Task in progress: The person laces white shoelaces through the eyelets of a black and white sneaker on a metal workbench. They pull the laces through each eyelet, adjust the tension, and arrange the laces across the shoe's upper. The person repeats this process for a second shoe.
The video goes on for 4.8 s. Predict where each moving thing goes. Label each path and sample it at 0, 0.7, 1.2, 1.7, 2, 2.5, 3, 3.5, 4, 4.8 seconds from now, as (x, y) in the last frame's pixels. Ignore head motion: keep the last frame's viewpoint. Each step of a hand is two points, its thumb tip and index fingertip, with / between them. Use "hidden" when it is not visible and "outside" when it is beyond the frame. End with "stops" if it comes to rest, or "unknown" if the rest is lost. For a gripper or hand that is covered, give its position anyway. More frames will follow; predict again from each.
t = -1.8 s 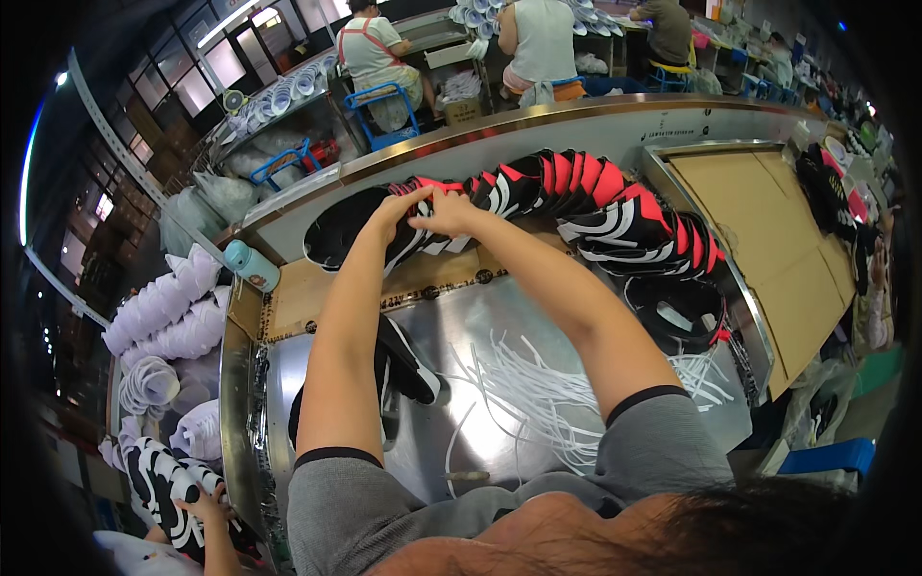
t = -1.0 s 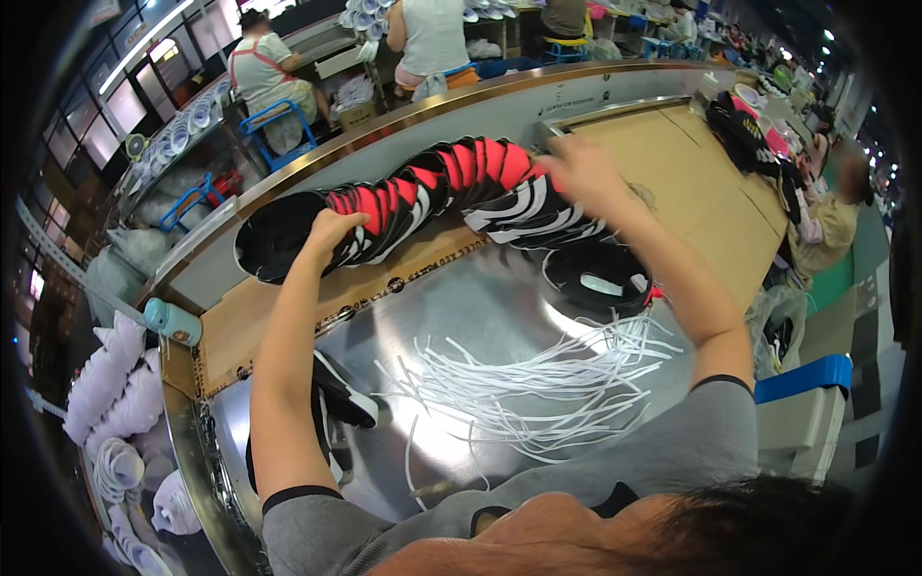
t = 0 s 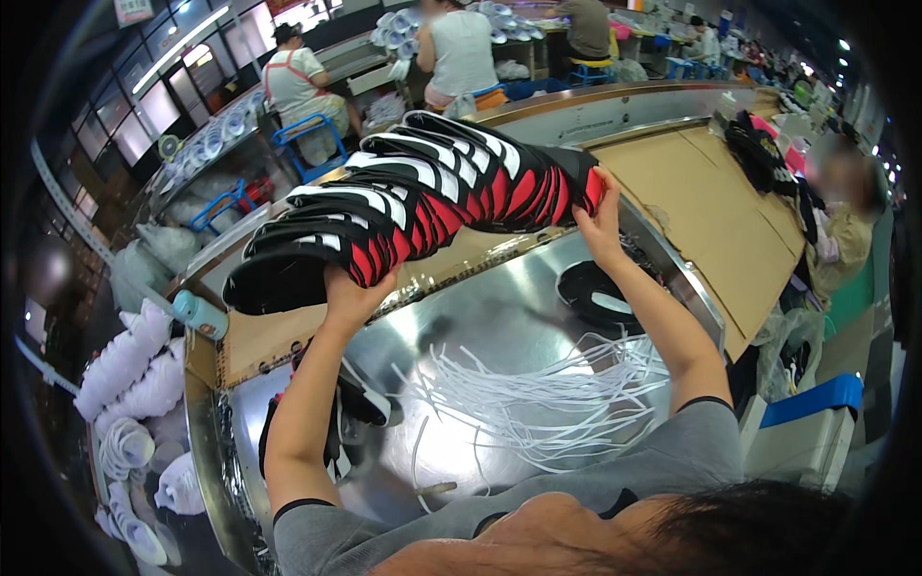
long stack of black, red and white shoe uppers: (425, 194) (424, 262) (407, 270) stops
short stack of black, red and white shoe uppers: (346, 410) (346, 410) (306, 428) (292, 464) (294, 467) (303, 379) (307, 387) (317, 350) (310, 384) (310, 384)
black and white sneaker upper: (598, 295) (601, 293) (546, 324) (367, 466) (412, 505) (379, 424) (454, 450) (494, 457) (404, 506) (358, 524)
small lacing hook tool: (435, 488) (435, 488) (435, 488) (435, 488) (435, 488) (435, 488) (435, 488) (435, 488) (430, 457) (424, 410)
left hand: (399, 267)/(388, 250) (394, 318)/(376, 298) (274, 407)/(271, 416) (306, 431)/(320, 421) (345, 477)/(313, 465) (349, 372)/(323, 373) (358, 352)/(329, 355) (377, 340)/(338, 329) (407, 510)/(363, 443) (354, 533)/(329, 502)
right hand: (575, 207)/(595, 169) (635, 278)/(653, 264) (565, 288)/(555, 269) (346, 441)/(326, 426) (373, 478)/(356, 475) (377, 383)/(373, 378) (476, 388)/(456, 376) (525, 398)/(512, 382) (392, 467)/(367, 440) (415, 418)/(428, 404)

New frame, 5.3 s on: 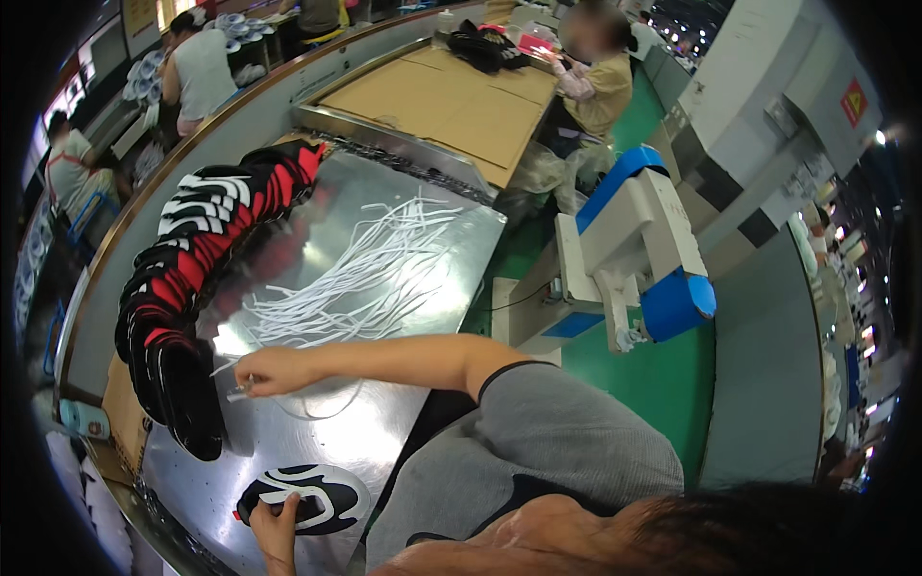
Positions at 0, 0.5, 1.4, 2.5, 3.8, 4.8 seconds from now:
black and white sneaker upper: (303, 500) (322, 462) (306, 430) (343, 443) (295, 424) (325, 417)
white shoelace: (303, 408) (460, 262) (346, 412) (353, 413) (330, 420) (341, 389)
small lacing hook tool: (248, 383) (477, 253) (340, 385) hidden (344, 398) (340, 360)
left hand: (292, 496)/(284, 494) (292, 458)/(301, 459) (320, 416)/(331, 406) (358, 418)/(345, 411) (338, 430)/(323, 429) (350, 406)/(339, 411)
right hand: (254, 392)/(250, 385) (444, 279)/(421, 269) (331, 405)/(337, 410) (345, 396)/(343, 393) (339, 418)/(342, 407) (326, 385)/(325, 384)

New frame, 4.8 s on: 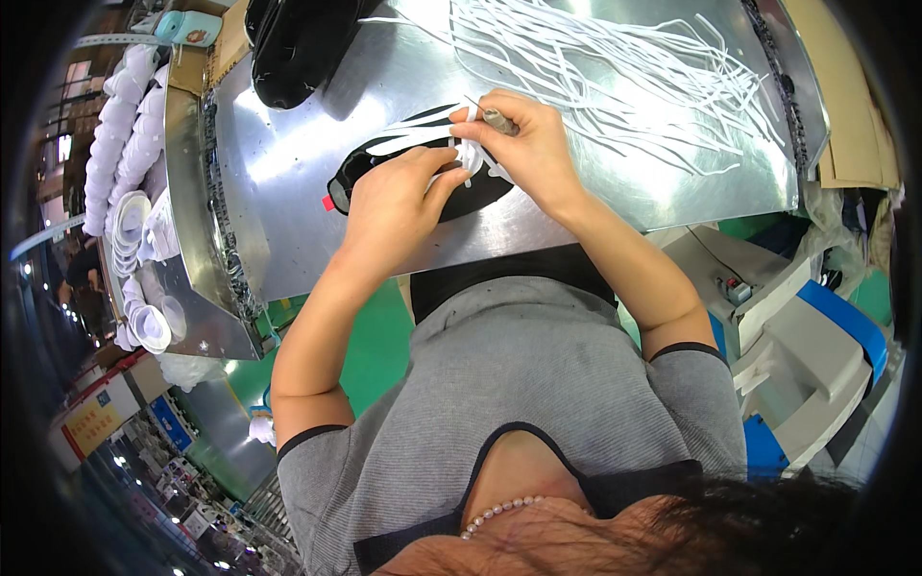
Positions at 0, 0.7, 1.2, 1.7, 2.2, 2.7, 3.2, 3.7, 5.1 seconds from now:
black and white sneaker upper: (425, 161) (437, 166) (416, 172) (423, 173) (430, 173) (450, 166) (421, 158) (440, 180) (436, 160)
white shoelace: (473, 148) (471, 152) (482, 182) (481, 229) (471, 225) (346, 188) (467, 132) (467, 179) (488, 171)
small lacing hook tool: (498, 121) (497, 180) (577, 185) (526, 134) (531, 139) (562, 138) (546, 166) (519, 143) (501, 129)
left hand: (463, 175)/(448, 166) (470, 164)/(448, 172) (434, 221)/(447, 207) (461, 190)/(463, 197) (446, 176)/(450, 176) (220, 227)/(220, 229) (464, 161)/(462, 157) (434, 135)/(451, 167) (447, 152)/(452, 168)
right hand: (459, 131)/(460, 127) (499, 182)/(508, 182) (544, 197)/(551, 186) (488, 158)/(508, 117) (487, 161)/(510, 132) (526, 148)/(539, 127) (502, 175)/(500, 150) (478, 150)/(478, 142) (504, 140)/(508, 130)

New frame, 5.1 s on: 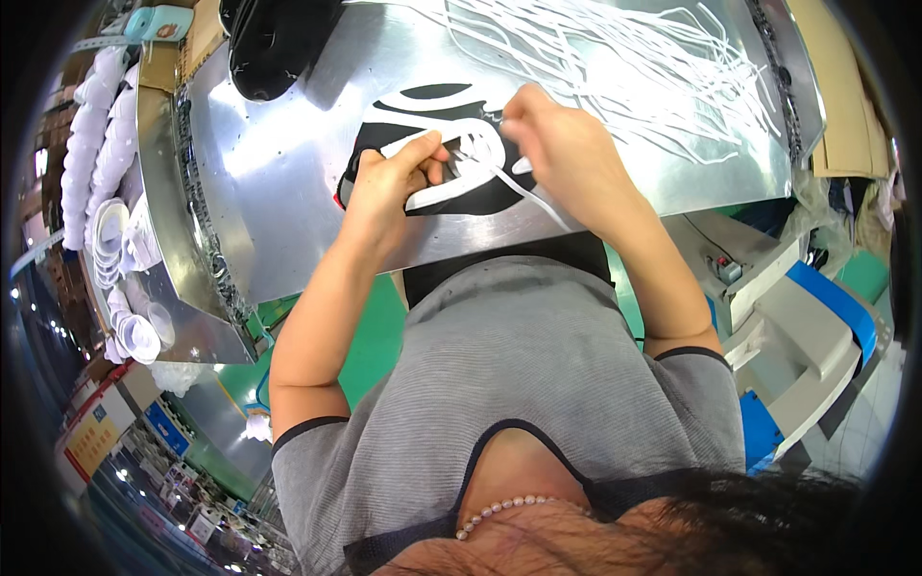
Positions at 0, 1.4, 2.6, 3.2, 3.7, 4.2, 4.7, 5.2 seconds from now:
black and white sneaker upper: (432, 151) (431, 147) (448, 165) (426, 180) (426, 175) (440, 162) (433, 144) (437, 138)
white shoelace: (487, 161) (471, 153) (473, 168) (471, 194) (472, 201) (476, 161) (476, 143) (476, 129)
small lacing hook tool: (500, 117) (483, 177) (534, 77) (471, 142) (447, 169) (532, 146) (517, 177) (513, 136)
left hand: (443, 143)/(448, 158) (451, 177)/(425, 168) (458, 209)/(451, 201) (441, 171)/(410, 141) (439, 181)/(420, 144) (423, 166)/(405, 130) (461, 178)/(452, 151) (466, 176)/(454, 148)
right hand: (504, 129)/(508, 117) (486, 186)/(494, 176) (486, 98)/(468, 75) (463, 159)/(465, 142) (456, 161)/(460, 151) (511, 148)/(520, 144) (484, 180)/(490, 178) (488, 138)/(486, 125)

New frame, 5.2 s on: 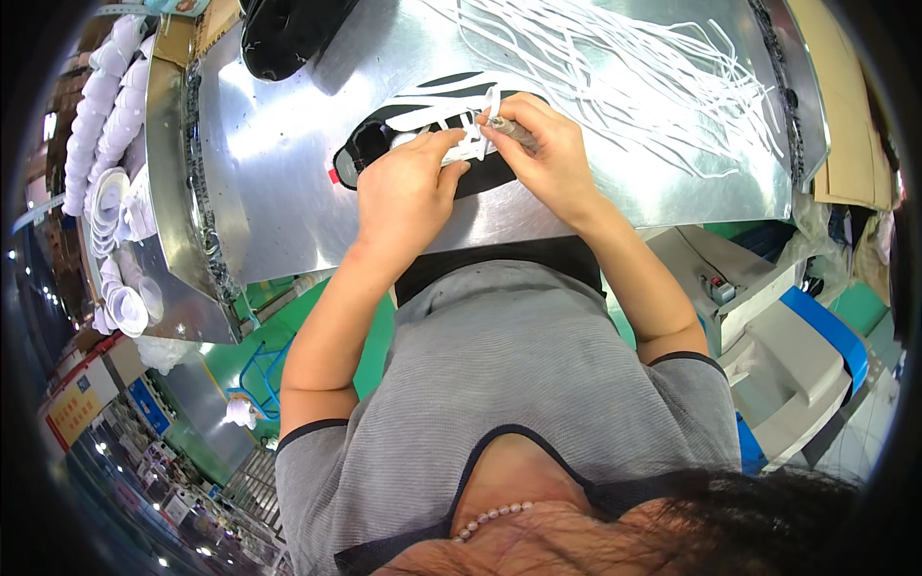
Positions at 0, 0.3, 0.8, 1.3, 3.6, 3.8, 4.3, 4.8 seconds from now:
black and white sneaker upper: (439, 130) (438, 135) (450, 134) (438, 140) (428, 167) (424, 165) (433, 162) (441, 159)
white shoelace: (478, 122) (481, 120) (486, 127) (481, 163) (460, 168) (459, 171) (451, 171) (464, 160)
small lacing hook tool: (514, 132) (510, 133) (512, 167) (528, 156) (480, 129) (479, 124) (461, 170) (523, 180)
left hand: (465, 170)/(456, 141) (477, 165)/(455, 145) (475, 163)/(458, 148) (463, 185)/(461, 181) (425, 159)/(395, 115) (434, 176)/(412, 121) (436, 165)/(421, 118) (418, 189)/(393, 140)
right hand: (489, 133)/(489, 120) (488, 132)/(490, 115) (511, 175)/(521, 167) (512, 167)/(507, 145) (470, 140)/(471, 121) (474, 135)/(471, 118) (463, 168)/(441, 162) (482, 194)/(477, 184)

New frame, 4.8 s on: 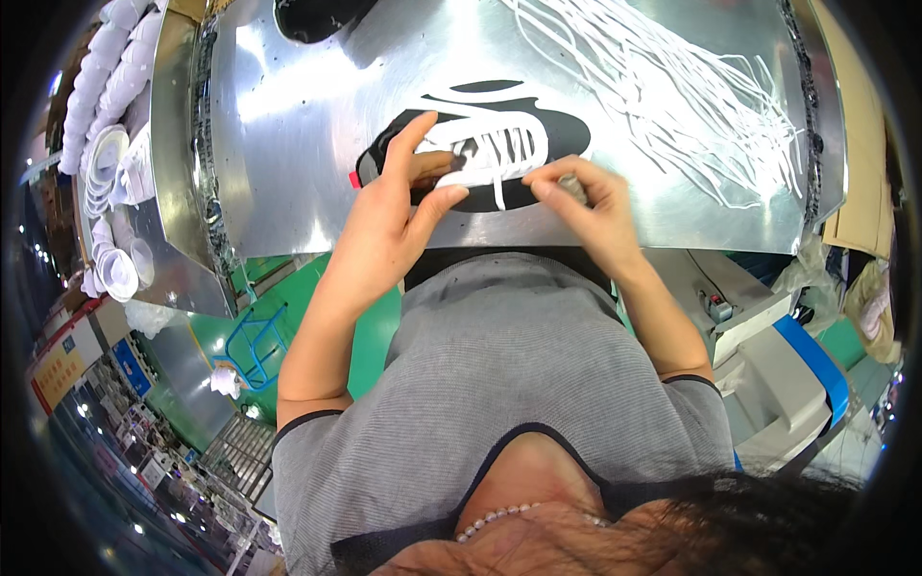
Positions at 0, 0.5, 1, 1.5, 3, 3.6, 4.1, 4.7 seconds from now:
black and white sneaker upper: (475, 147) (476, 129) (480, 138) (474, 154) (214, 97) stops
black and white sneaker upper: hidden hidden hidden hidden (386, 84) (415, 154) (425, 130) (424, 137)
white shoelace: (500, 151) (500, 134) (508, 139) (502, 154) (213, 102) stops
white shoelace: hidden hidden hidden hidden (766, 293) (481, 162) (491, 153) (493, 167)
small lacing hook tool: (566, 184) (525, 171) (516, 181) (544, 132) hidden (501, 117) (526, 128) (521, 151)
left hand: (459, 180)/(437, 124) (476, 177)/(461, 159) (488, 185)/(480, 167) (470, 195)/(471, 160) (473, 157)/(471, 165) (438, 112)/(424, 145) (457, 119)/(480, 128) (464, 139)/(474, 134)
right hand: (523, 193)/(519, 181) (489, 171)/(497, 172) (509, 184)/(522, 183) (535, 143)/(542, 124) unknown

